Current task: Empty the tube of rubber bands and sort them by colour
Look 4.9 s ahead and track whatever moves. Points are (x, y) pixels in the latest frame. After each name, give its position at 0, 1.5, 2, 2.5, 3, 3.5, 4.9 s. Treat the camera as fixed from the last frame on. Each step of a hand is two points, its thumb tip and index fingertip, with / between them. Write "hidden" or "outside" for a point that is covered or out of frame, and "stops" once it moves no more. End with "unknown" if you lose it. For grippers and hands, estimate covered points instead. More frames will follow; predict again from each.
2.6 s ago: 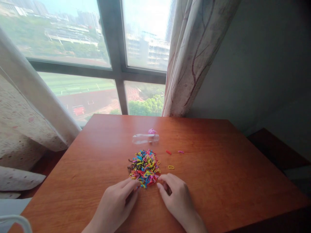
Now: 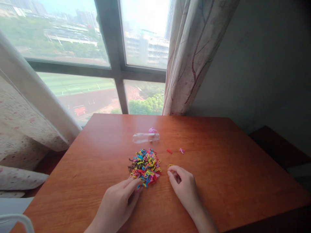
blue rubber band: (139, 186) hidden (184, 165) stops
left hand: (137, 188)/(142, 185) (178, 163)/(179, 164) (168, 165)/(167, 167) (142, 183)/(148, 182) (147, 185)/(149, 183) (146, 184)/(149, 182) (141, 182)/(144, 181)
right hand: (171, 172)/(168, 173) (171, 183)/(168, 187) (171, 183)/(167, 187) (161, 183)/(158, 181) (159, 181)/(155, 178) (158, 180)/(156, 180) (156, 181)/(153, 180)

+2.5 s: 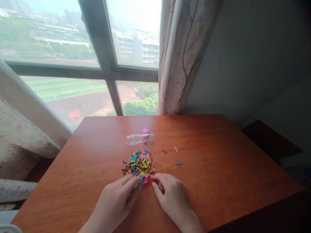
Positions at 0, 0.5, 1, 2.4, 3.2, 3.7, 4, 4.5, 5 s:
red rubber band: hidden (149, 180) (149, 179) (146, 179) (146, 181) (162, 163) (164, 151) stops
red rubber band: hidden hidden hidden hidden hidden hidden hidden (139, 176) (159, 156)
left hand: (136, 186)/(143, 184) (141, 187)/(144, 185) (141, 186)/(143, 184) (135, 185)/(138, 184) (137, 186)/(141, 184) (133, 183)/(137, 181) (133, 184)/(137, 182) (135, 182)/(139, 180) (156, 157)/(156, 159)
right hand: (156, 184)/(153, 182) (154, 182)/(150, 179) (153, 181)/(150, 182) (150, 182)/(148, 182) (150, 183)/(147, 183) (162, 165)/(160, 166) (168, 152)/(166, 152) (167, 164)/(164, 161) (159, 179)/(154, 180)

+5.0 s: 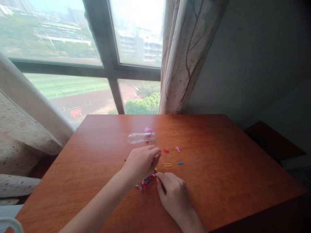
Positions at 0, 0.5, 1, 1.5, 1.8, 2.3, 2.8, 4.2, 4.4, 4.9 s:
blue rubber band: hidden hidden hidden hidden hidden (151, 174) (154, 172) (182, 163) stops
left hand: (157, 156)/(158, 158) (162, 149)/(162, 150) (153, 152)/(151, 155) (141, 191)/(145, 188) (139, 190)/(144, 185) (135, 187)/(141, 182) (136, 188)/(142, 183) stops
right hand: (161, 178)/(155, 179) (162, 178)/(155, 176) (160, 179)/(154, 177) (156, 184)/(153, 185) (156, 183)/(153, 185) (155, 175)/(152, 175) (159, 174)/(157, 174) (181, 163)/(180, 163) (180, 163)/(180, 162) (159, 173)/(157, 174)

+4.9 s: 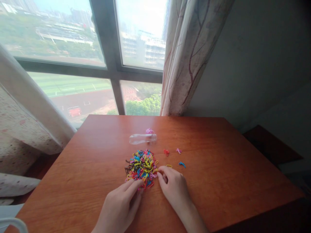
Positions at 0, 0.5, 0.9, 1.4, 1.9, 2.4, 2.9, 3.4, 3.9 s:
yellow rubber band: hidden (152, 174) (144, 181) (144, 182) stops
left hand: (139, 190)/(145, 184) (139, 190)/(145, 185) (140, 189)/(142, 184) (137, 188)/(141, 185) (139, 188)/(141, 186) (138, 189)/(141, 186) (140, 186)/(141, 188) stops
right hand: (160, 174)/(158, 175) (158, 176)/(156, 179) (151, 185)/(148, 186) (152, 185)/(148, 187) (150, 186)/(148, 188) (149, 185)/(147, 187) (145, 187)/(143, 186) (146, 186)/(142, 181) (143, 189)/(139, 189)

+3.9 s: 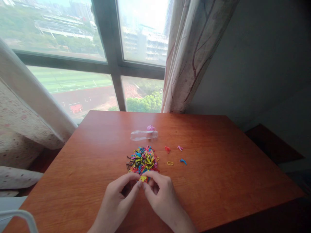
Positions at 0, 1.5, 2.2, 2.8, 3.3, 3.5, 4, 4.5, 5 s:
yellow rubber band: (143, 179) (171, 164) stops
red rubber band: hidden hidden hidden hidden hidden hidden (147, 182) (157, 173) (167, 149)
right hand: (144, 185)/(141, 184) (173, 166)/(172, 170) (170, 172)/(168, 176) (156, 185)/(152, 183) (156, 185)/(152, 184) (157, 183)/(153, 180) (149, 187)/(143, 181) (161, 174)/(158, 175) (169, 149)/(169, 151)

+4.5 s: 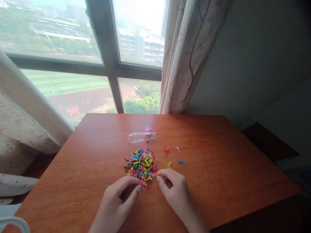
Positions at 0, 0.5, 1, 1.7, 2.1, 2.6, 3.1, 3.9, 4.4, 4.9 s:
red rubber band: (155, 175) (165, 150) stops
red rubber band: (143, 184) (144, 184) (144, 183) (165, 149) stops
pink rubber band: hidden hidden hidden hidden hidden hidden (153, 175) (152, 174) (163, 165) (179, 148)
left hand: (140, 187)/(141, 188) (140, 188)/(144, 189) (139, 185)/(142, 187) (163, 148)/(162, 151) (166, 147)/(165, 150) (158, 149)/(159, 148) (137, 182)/(141, 181) (137, 190)/(144, 188) stops
right hand: (160, 176)/(156, 177) (167, 150)/(168, 152) (169, 161)/(166, 164) (163, 181)/(159, 185) (163, 182)/(159, 185) (163, 182)/(158, 186) (159, 182)/(154, 180) (157, 176)/(154, 179) (168, 166)/(166, 171) (183, 149)/(182, 152)

